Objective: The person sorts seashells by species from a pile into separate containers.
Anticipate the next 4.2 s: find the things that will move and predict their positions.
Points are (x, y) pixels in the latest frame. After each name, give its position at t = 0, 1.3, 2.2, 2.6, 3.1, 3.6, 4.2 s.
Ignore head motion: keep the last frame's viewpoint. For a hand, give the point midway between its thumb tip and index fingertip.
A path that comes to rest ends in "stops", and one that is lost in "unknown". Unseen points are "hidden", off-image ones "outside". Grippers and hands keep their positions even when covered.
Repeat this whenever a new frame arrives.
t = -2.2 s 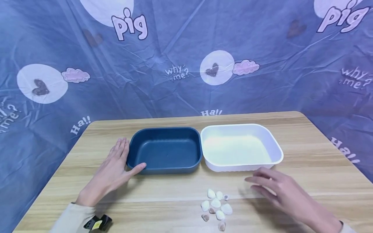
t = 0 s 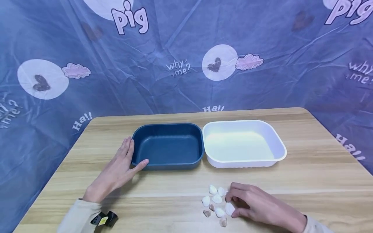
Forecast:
white seashell: (230, 209) (184, 163) (167, 150) stops
right hand: (232, 213) (187, 164) (169, 151) (172, 153) (172, 153) (185, 147) (221, 183)

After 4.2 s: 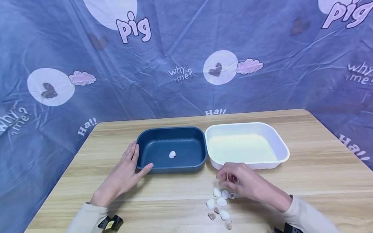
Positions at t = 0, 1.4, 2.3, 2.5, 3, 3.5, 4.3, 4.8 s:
white seashell: (217, 192) (215, 192) (198, 177) (193, 167) (185, 154) (179, 155) stops
right hand: (224, 184) (218, 196) (201, 181) (197, 171) (188, 155) (184, 157) stops

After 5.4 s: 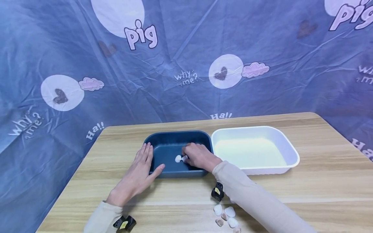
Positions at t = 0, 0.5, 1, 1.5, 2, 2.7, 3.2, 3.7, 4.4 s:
right hand: (188, 160) (198, 157) (218, 182) (228, 207) (235, 222) (234, 223) (234, 221) (234, 217) (232, 218)

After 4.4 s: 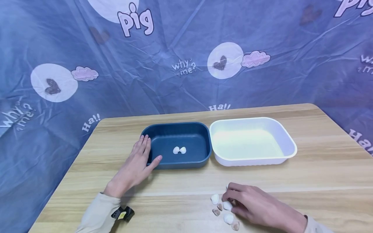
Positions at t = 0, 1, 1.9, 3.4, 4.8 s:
white seashell: (227, 205) (228, 201) (222, 186) (180, 143) (180, 145)
right hand: (230, 208) (233, 204) (228, 191) (183, 145) (188, 143)

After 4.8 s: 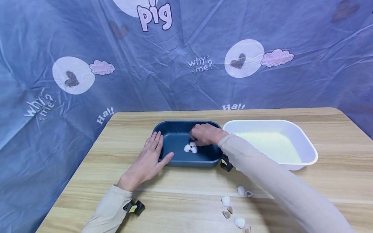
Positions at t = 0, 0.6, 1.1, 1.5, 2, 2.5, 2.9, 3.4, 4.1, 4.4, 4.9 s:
white seashell: (226, 201) (226, 201) (226, 201) (226, 201) (226, 201) (227, 203) (225, 200) (224, 201) (219, 196) stops
right hand: (201, 142) (201, 141) (219, 152) (228, 170) (238, 198) (232, 207) (231, 204) (232, 206) (223, 198) (221, 198) (221, 200)

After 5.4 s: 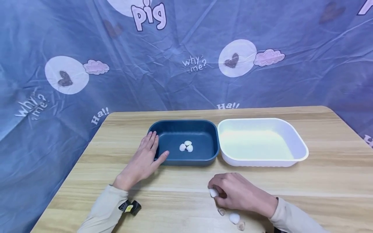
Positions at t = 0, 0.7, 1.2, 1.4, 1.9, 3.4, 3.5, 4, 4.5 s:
white seashell: (213, 192) (206, 168) (194, 143) stops
right hand: (219, 197) (210, 171) (198, 144) (199, 143) (199, 144) (208, 140) (213, 144) (226, 168) (233, 195)

